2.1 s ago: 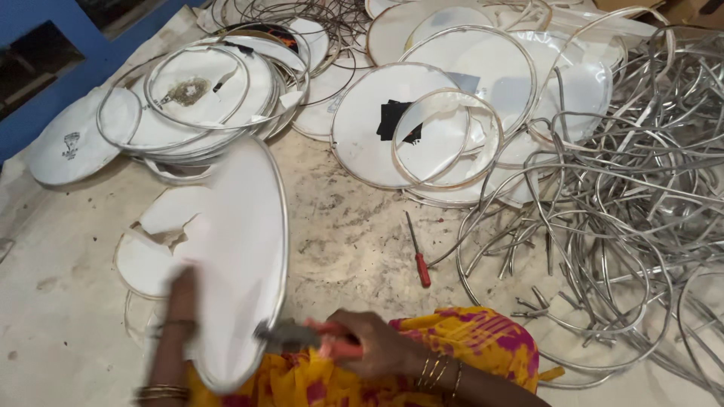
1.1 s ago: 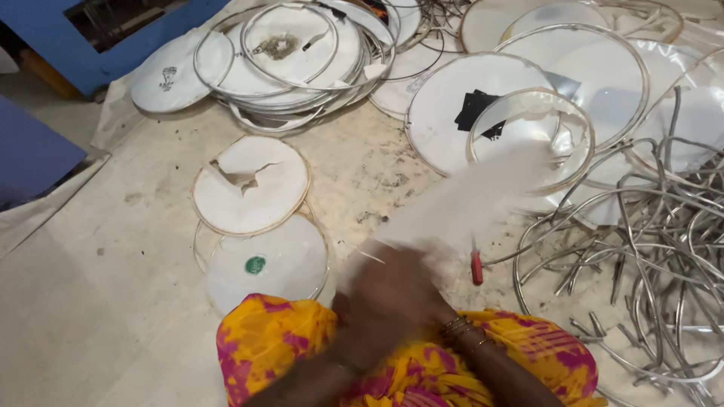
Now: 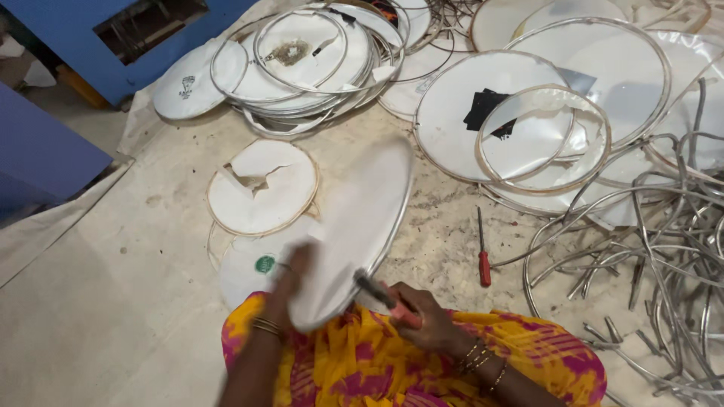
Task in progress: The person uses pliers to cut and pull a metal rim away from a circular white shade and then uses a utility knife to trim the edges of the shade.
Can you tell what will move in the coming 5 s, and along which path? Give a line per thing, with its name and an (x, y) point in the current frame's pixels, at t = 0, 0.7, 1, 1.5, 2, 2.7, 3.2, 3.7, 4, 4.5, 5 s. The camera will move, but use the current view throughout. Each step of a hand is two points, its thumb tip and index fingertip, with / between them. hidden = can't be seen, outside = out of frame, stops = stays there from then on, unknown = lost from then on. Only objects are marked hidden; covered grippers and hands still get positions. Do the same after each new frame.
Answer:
round white shade with metal rim: (353, 235) (305, 146) (468, 232) (418, 195) (313, 216) (355, 201) (440, 212) (385, 235) (310, 127) (382, 232) (329, 198)
red-handled pliers: (387, 298) (423, 258) (417, 262) (408, 267) (380, 302) (418, 281) (419, 286) (419, 290) (413, 254) (395, 309) (414, 290)
left hand: (317, 256)/(323, 260) (190, 179)/(207, 184) (443, 309)/(452, 308) (357, 221)/(358, 208) (243, 211)/(255, 222) (273, 212)/(287, 221) (422, 261)/(416, 255) (397, 241)/(394, 227) (186, 136)/(197, 132) (339, 236)/(349, 246) (248, 231)/(245, 216)
right hand: (390, 319)/(393, 308) (413, 283)/(413, 281) (405, 286)/(408, 293) (407, 294)/(411, 301) (386, 326)/(386, 312) (407, 302)/(407, 295) (403, 284)/(407, 294) (406, 285)/(407, 292) (410, 286)/(414, 284) (394, 324)/(393, 301) (410, 307)/(413, 295)

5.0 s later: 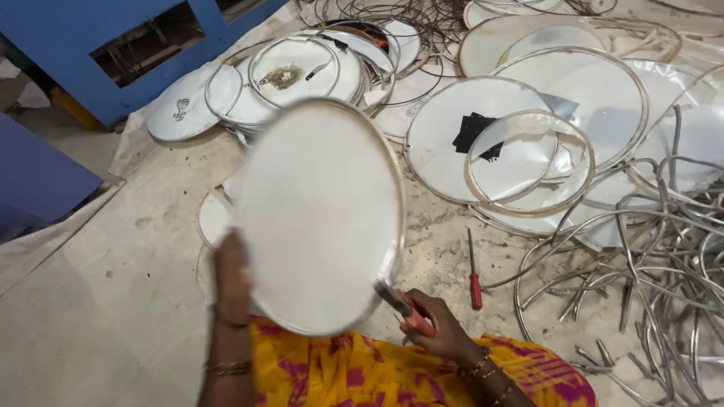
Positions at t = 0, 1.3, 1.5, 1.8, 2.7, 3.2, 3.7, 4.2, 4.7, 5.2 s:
round white shade with metal rim: (321, 216) (247, 192) (273, 220) (368, 282) (292, 197) (432, 279) (307, 217) (333, 256) (312, 273) (290, 266)
red-handled pliers: (405, 309) (387, 288) (378, 324) (353, 376) (396, 282) (415, 262) (437, 241) (424, 228) (392, 232) (339, 222)
left hand: (240, 250)/(236, 234) (137, 233)/(152, 238) (199, 237)/(215, 239) (353, 289)/(369, 295) (192, 271)/(207, 279) (414, 339)/(403, 321) (244, 263)/(245, 257) (321, 246)/(290, 218) (312, 250)/(293, 259) (261, 249)/(251, 259)
right hand: (401, 326)/(405, 314) (395, 325)/(398, 309) (388, 347)/(382, 319) (376, 389)/(369, 351) (397, 314)/(402, 317) (404, 315)/(408, 324) (451, 281)/(470, 266) (468, 247)/(467, 236) (445, 231)/(425, 202) (378, 224)/(367, 192)

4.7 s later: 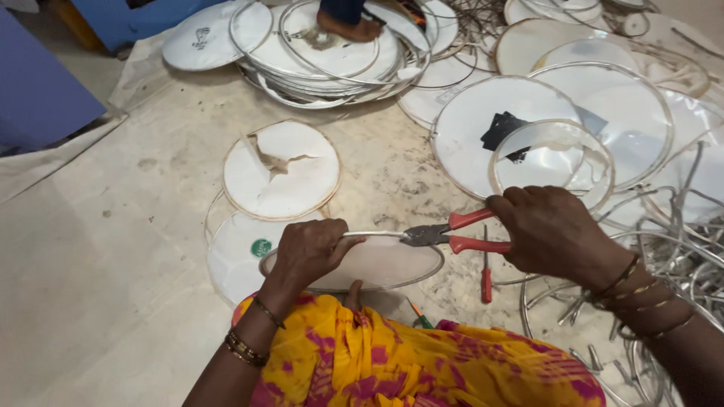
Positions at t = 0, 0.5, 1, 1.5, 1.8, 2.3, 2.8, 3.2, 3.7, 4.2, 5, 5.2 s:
round white shade with metal rim: (356, 260) (333, 249) (323, 251) (331, 246) (330, 258) (318, 242) (319, 244) (316, 259) (320, 257) (305, 234) (310, 254) (313, 266)
red-handled pliers: (452, 234) (397, 213) (393, 209) (400, 196) (408, 213) (381, 192) (376, 192) (387, 225) (381, 211) (352, 184) (366, 214) (375, 230)
left hand: (361, 237)/(337, 243) (305, 226)/(290, 234) (309, 216)/(288, 230) (319, 205)/(298, 216) (313, 228)/(289, 236) (305, 201)/(287, 214) (304, 195)/(287, 211) (294, 235)/(273, 248) (287, 236)/(267, 248) (279, 194)/(263, 208) (276, 230)/(258, 244) (280, 250)/(259, 264)
right hand: (511, 243)/(496, 210) (438, 223)/(435, 189) (437, 227)/(433, 191) (454, 207)/(430, 166) (473, 218)/(426, 181) (430, 215)/(402, 169) (420, 215)/(390, 170) (446, 245)/(394, 195) (441, 224)/(381, 189) (395, 212)/(366, 163) (416, 247)/(373, 188) (431, 259)/(375, 200)

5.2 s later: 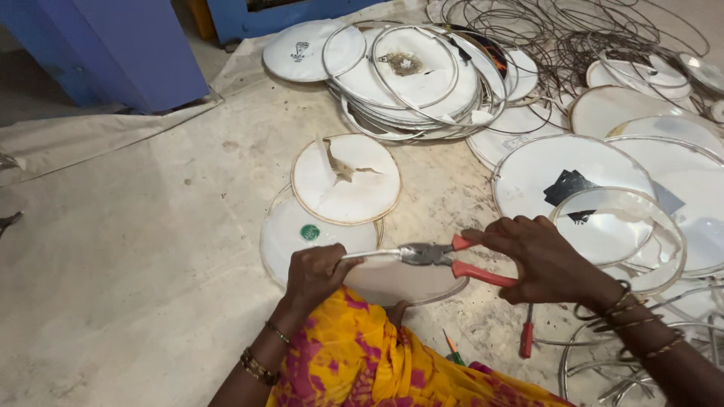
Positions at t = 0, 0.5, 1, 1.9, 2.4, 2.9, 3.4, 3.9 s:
round white shade with metal rim: (387, 278) (384, 299) (385, 269) (389, 251) (393, 264) (403, 288) (402, 289) (395, 277)
red-handled pliers: (454, 258) (452, 290) (457, 258) (464, 224) (466, 243) (482, 280) (481, 285) (459, 273)
left hand: (360, 257)/(339, 265) (343, 285)/(336, 286) (359, 238)/(342, 242) (386, 215)/(365, 222) (376, 240)/(351, 248) (387, 268)/(360, 267) (386, 270)/(362, 267) (364, 251)/(350, 256)
right hand: (504, 298)/(460, 231) (506, 321)/(448, 280) (497, 289)/(466, 233) (507, 263)/(471, 206) (519, 282)/(466, 222) (543, 311)/(479, 256) (539, 319)/(477, 265) (498, 315)/(465, 252)

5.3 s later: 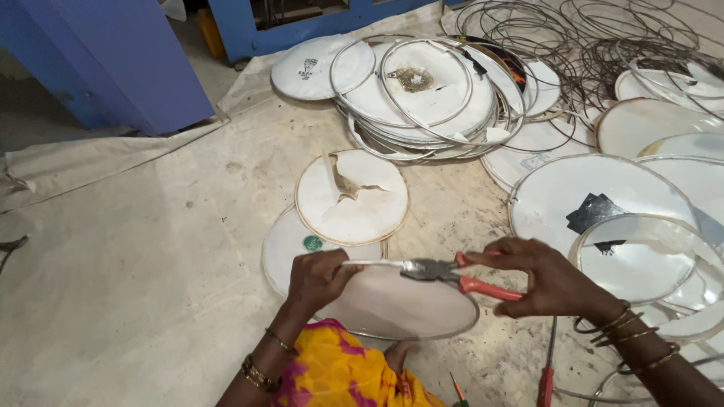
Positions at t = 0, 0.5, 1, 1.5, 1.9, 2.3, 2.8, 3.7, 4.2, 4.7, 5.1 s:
round white shade with metal rim: (390, 301) (387, 290) (399, 298) (405, 309) (404, 306) (402, 313) (406, 317) (410, 306) (405, 298) (405, 296) (397, 291)
red-handled pliers: (457, 274) (455, 251) (465, 254) (493, 266) (496, 271) (493, 282) (491, 288) (481, 287) (471, 274) (473, 261) (455, 262)
left hand: (360, 263)/(344, 270) (368, 241)/(352, 249) (374, 248)/(358, 256) (399, 258)/(379, 265) (409, 255)/(387, 263) (392, 268)/(369, 274) (385, 272)/(361, 279) (382, 260)/(360, 268) (374, 257)/(354, 266) (373, 254)/(355, 263) (363, 246)/(347, 256)
right hand: (498, 314)/(464, 255) (486, 282)/(463, 241) (510, 288)/(479, 243) (550, 289)/(527, 257) (545, 301)/(536, 261) (558, 328)/(520, 290) (548, 333)/(509, 296) (518, 330)/(510, 288) (500, 316)/(495, 269) (510, 306)/(488, 249) (473, 290)/(477, 260)

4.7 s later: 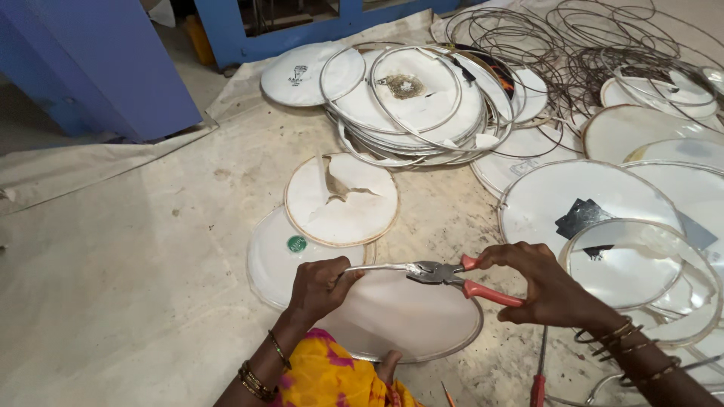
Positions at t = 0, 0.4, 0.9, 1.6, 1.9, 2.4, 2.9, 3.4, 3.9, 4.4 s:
round white shade with metal rim: (394, 313) (386, 307) (389, 312) (382, 305) (390, 323) (402, 357) (394, 392) outside outside (431, 394)
red-handled pliers: (463, 276) (444, 277) (451, 268) (434, 269) (454, 295) outside outside outside outside outside
left hand: (361, 269)/(342, 279) (350, 261)/(334, 271) (349, 268)/(335, 278) (349, 254)/(334, 266) (364, 280)/(346, 291) (375, 330)/(351, 335) (374, 384)/(342, 381) outside/(350, 404) outside (431, 396)/(409, 382)
right hand: (501, 322)/(477, 263) (463, 305)/(466, 275) (493, 308)/(455, 244) (435, 279)/(457, 260) (454, 319)/(477, 287) outside outside outside outside outside

